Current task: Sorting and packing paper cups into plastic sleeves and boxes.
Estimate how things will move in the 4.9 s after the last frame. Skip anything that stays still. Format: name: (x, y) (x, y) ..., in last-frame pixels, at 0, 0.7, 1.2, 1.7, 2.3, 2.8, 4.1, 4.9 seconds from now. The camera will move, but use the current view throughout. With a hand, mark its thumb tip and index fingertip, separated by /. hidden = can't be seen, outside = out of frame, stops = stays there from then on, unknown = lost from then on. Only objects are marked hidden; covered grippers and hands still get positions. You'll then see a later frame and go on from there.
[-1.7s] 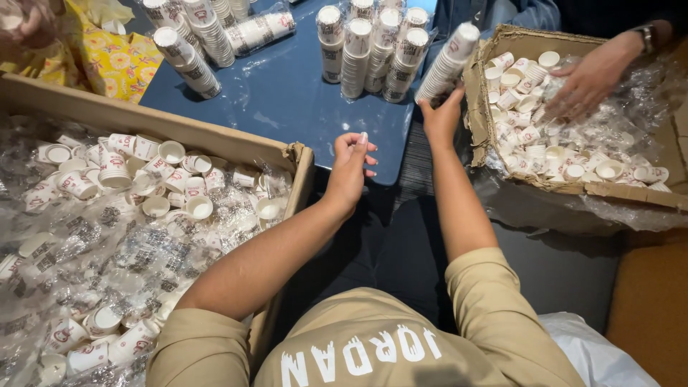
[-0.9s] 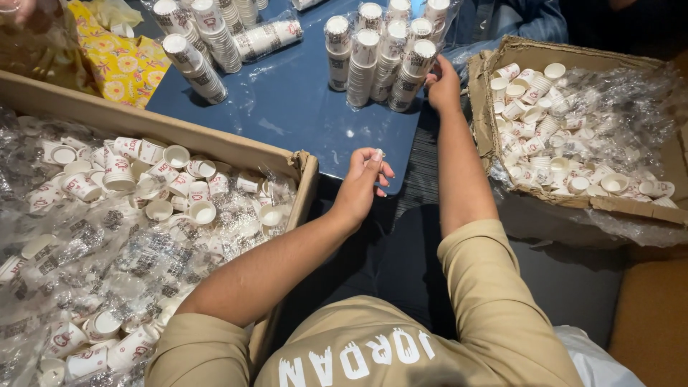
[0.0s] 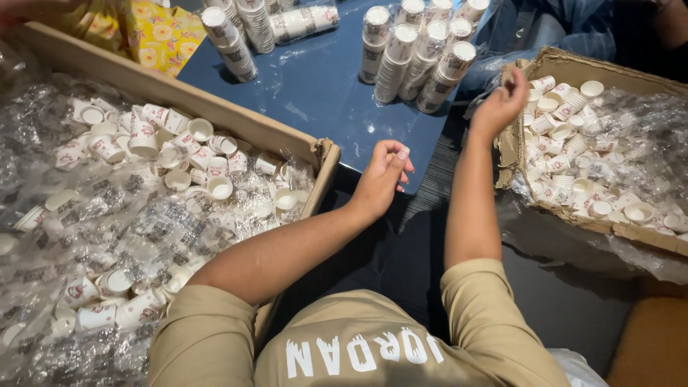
bare stack of nested paper cups: hidden hidden (221, 182) (240, 169) (234, 184) (247, 159) (227, 177) (254, 159)
left hand: (404, 153)/(406, 152) (229, 215)/(228, 202) (225, 193)/(222, 191) (206, 193)/(199, 184) (244, 187)/(214, 150) (193, 151)/(189, 142) (226, 186)/(206, 163) (281, 235)/(285, 222)
right hand: (500, 88)/(514, 67) (237, 199)/(228, 193) (226, 214)/(200, 173) (242, 184)/(235, 146) (249, 202)/(232, 174) (248, 176)/(247, 135) (260, 190)/(244, 159) (254, 184)/(247, 126)

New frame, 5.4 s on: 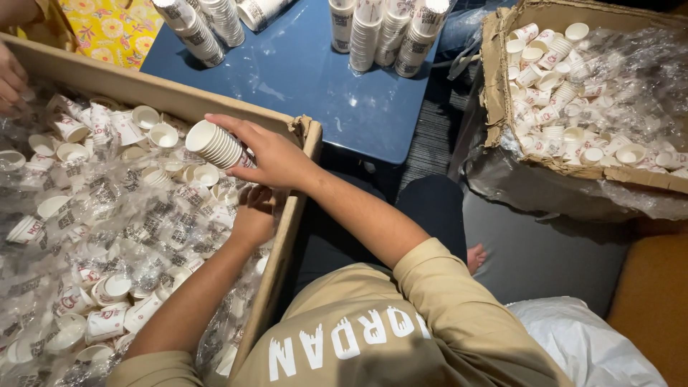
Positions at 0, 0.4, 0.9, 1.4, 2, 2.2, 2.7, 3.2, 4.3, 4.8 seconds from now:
bare stack of nested paper cups: (221, 148) (221, 147) (224, 138) (210, 176) (224, 137) (235, 122) (237, 132) (239, 129) (234, 133) (215, 157)
left hand: (272, 213)/(278, 193) (264, 223)/(269, 214) (208, 182)/(166, 157) (167, 172)/(184, 159) (165, 152)/(181, 141) (190, 165)/(173, 157) (136, 156)/(132, 141) (187, 176)/(175, 171) (224, 190)/(215, 185) (229, 203)/(224, 186)
right hand: (228, 176)/(209, 114) (228, 175)/(209, 113) (237, 163)/(213, 109) (242, 190)/(201, 152) (235, 175)/(222, 110) (237, 157)/(253, 92) (240, 158)/(235, 106) (243, 155)/(234, 103) (242, 157)/(229, 103) (225, 180)/(200, 126)

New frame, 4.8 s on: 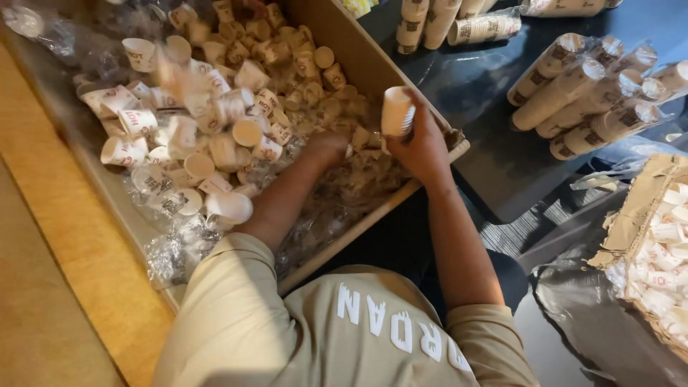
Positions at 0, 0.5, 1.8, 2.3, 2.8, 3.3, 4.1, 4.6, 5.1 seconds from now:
bare stack of nested paper cups: (398, 114) (390, 122) (408, 122) (403, 121) (404, 123) (388, 133) (390, 134) (388, 131) (371, 128)
left hand: (343, 158)/(348, 143) (349, 92)/(332, 72) (354, 174)/(332, 155) (273, 144)/(253, 127) (279, 126)/(279, 131) (339, 105)/(318, 70) (324, 116)/(314, 100) (325, 123)/(326, 105) (361, 111)/(355, 79)
right hand: (388, 135)/(411, 85) (388, 144)/(401, 89) (388, 142)/(425, 91) (386, 140)/(419, 90) (386, 143)/(419, 92) (377, 160)/(396, 95) (378, 161)/(394, 100) (375, 161)/(395, 96) (376, 169)/(380, 107)

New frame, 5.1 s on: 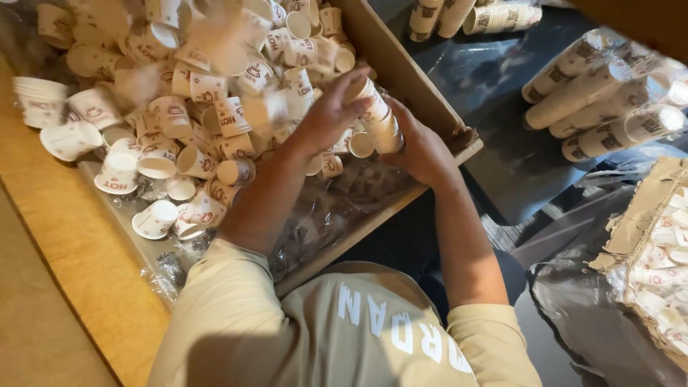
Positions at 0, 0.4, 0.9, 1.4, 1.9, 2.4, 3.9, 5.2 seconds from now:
bare stack of nested paper cups: (378, 118) (387, 124) (394, 120) (381, 128) (389, 127) (386, 127) (440, 97) (499, 156)
clear plastic sleeve: hidden hidden hidden hidden hidden hidden (370, 177) (388, 205)
left hand: (370, 100)/(364, 65) (374, 106)/(367, 71) (331, 92)/(324, 73) (362, 98)/(362, 95) (371, 113)/(364, 81) (292, 74)/(277, 34) (363, 148)/(380, 133) (425, 192)/(438, 143)
right hand: (382, 162)/(390, 96) (380, 162)/(393, 90) (381, 155)/(407, 81) (379, 169)/(394, 89) (379, 166)/(398, 95) (378, 168)/(394, 94) (400, 127)/(487, 87) (451, 189)/(578, 157)

